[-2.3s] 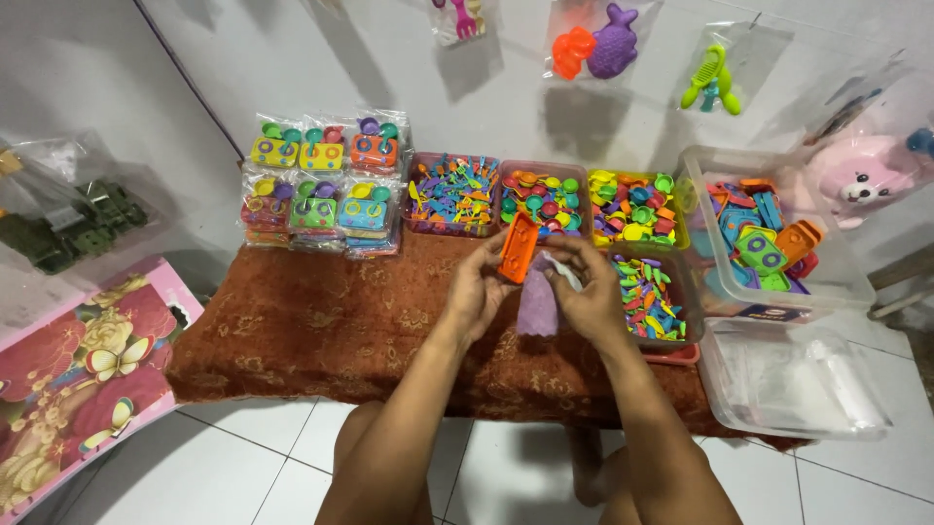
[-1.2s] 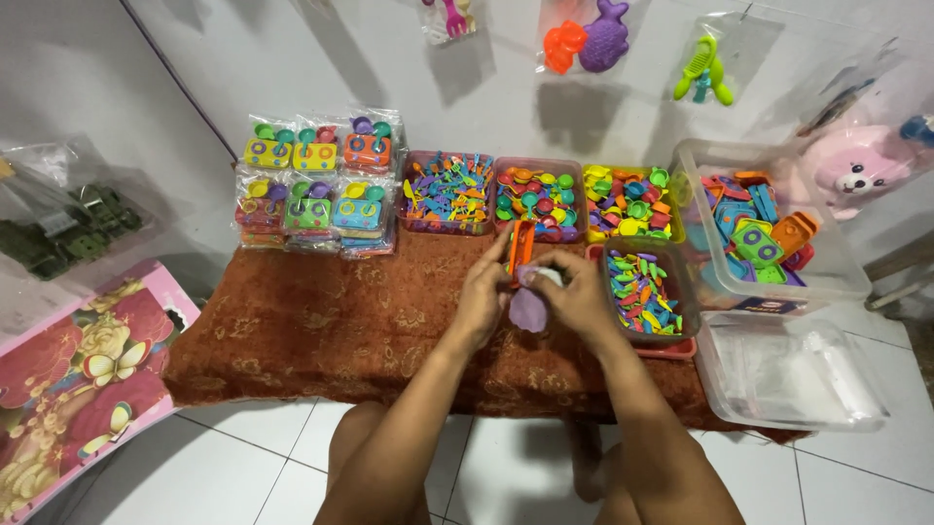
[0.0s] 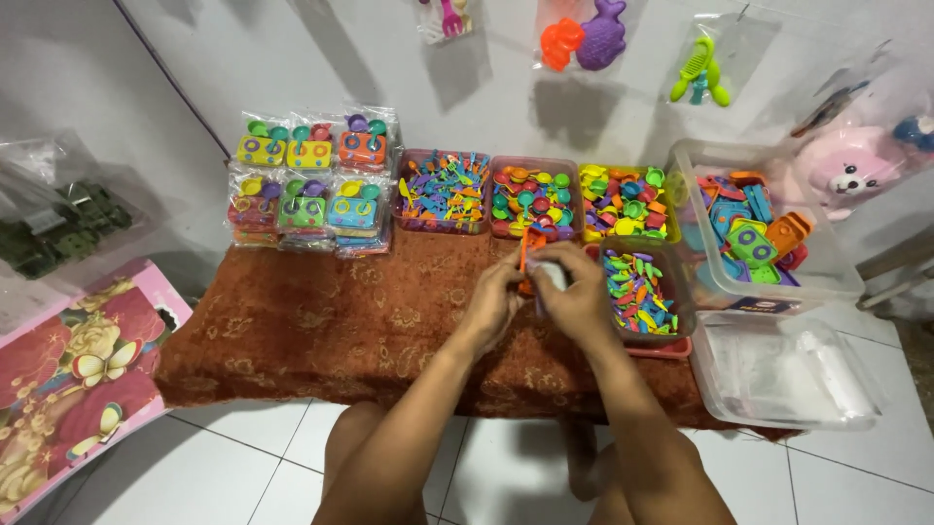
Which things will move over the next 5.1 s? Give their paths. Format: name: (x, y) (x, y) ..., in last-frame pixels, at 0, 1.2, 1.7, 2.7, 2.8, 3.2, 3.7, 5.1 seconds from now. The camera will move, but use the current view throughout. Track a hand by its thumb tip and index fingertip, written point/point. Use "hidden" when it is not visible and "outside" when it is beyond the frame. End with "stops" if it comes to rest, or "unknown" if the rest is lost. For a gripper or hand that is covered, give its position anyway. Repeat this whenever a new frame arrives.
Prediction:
orange toy stove: (527, 261) (521, 263) (533, 277) (512, 267) (503, 258) (506, 262) (506, 263) (506, 274)
light purple cloth: (546, 283) (554, 268) (557, 278) (534, 285) (531, 289) (521, 288) (526, 293) (528, 294)
left hand: (519, 272)/(530, 240) (510, 251)/(517, 228) (534, 257)/(557, 255) (494, 239)/(517, 238) (483, 235)/(510, 233) (485, 245)/(515, 231) (483, 247)/(514, 233) (491, 242)/(513, 239)
right hand: (537, 270)/(534, 257) (556, 256)/(551, 244) (551, 262)/(549, 250) (536, 269)/(529, 258) (536, 269)/(530, 258) (525, 277)/(516, 268) (531, 277)/(523, 269) (525, 271)/(519, 262)

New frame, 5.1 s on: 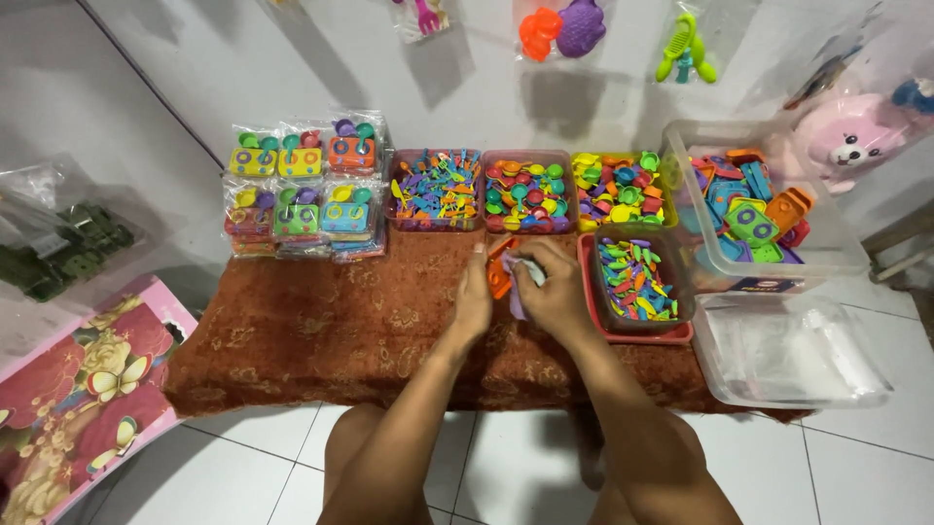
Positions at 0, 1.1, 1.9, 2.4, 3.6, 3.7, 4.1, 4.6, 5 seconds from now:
orange toy stove: (499, 271) (505, 282) (508, 273) (502, 267) (516, 265) (506, 256) (497, 263) (483, 261) (468, 256)
light purple cloth: (521, 290) (520, 274) (534, 278) (525, 274) (529, 308) (517, 328) (520, 279) (500, 332) (506, 300)
left hand: (482, 241)/(505, 236) (485, 247)/(515, 236) (496, 247)/(524, 245) (481, 252)/(506, 236) (509, 278)/(525, 228) (500, 270)/(516, 220) (470, 238)/(494, 215) (460, 248)/(498, 233) (428, 233)/(455, 214)
right hand: (517, 268)/(510, 259) (516, 271)/(513, 261) (531, 261)/(529, 249) (529, 253)/(529, 245) (522, 268)/(523, 258) (510, 286)/(510, 273) (513, 281)/(514, 272) (492, 291)/(495, 280) (513, 268)/(518, 256)

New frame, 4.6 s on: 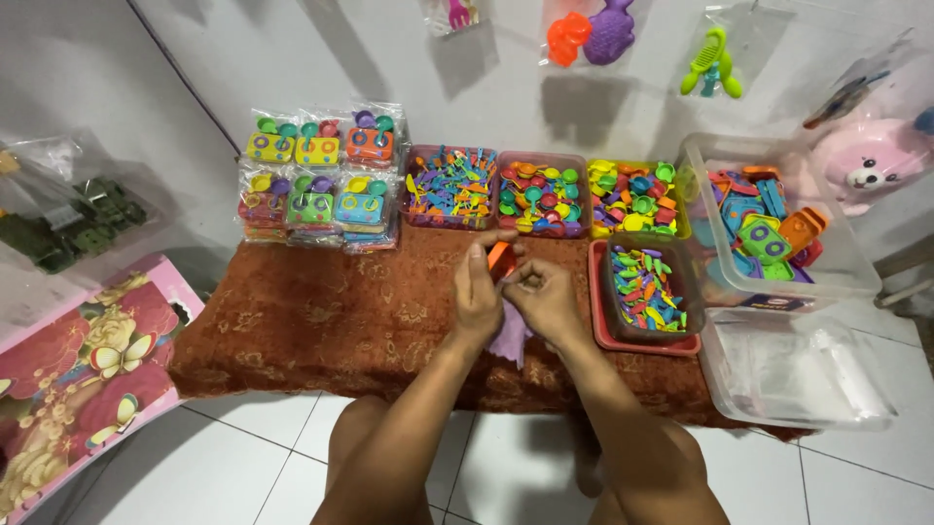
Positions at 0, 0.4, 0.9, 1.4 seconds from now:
orange toy stove: (499, 261) (484, 255) (503, 264) (513, 333)
light purple cloth: (509, 332) (518, 301) (516, 280) (564, 287)
left hand: (477, 246)/(515, 234) (445, 230)/(473, 212) (489, 239)/(505, 254) (504, 291)/(497, 315)
right hand: (503, 291)/(507, 281) (526, 269)/(532, 257) (515, 265)/(521, 258) (569, 250)/(574, 234)

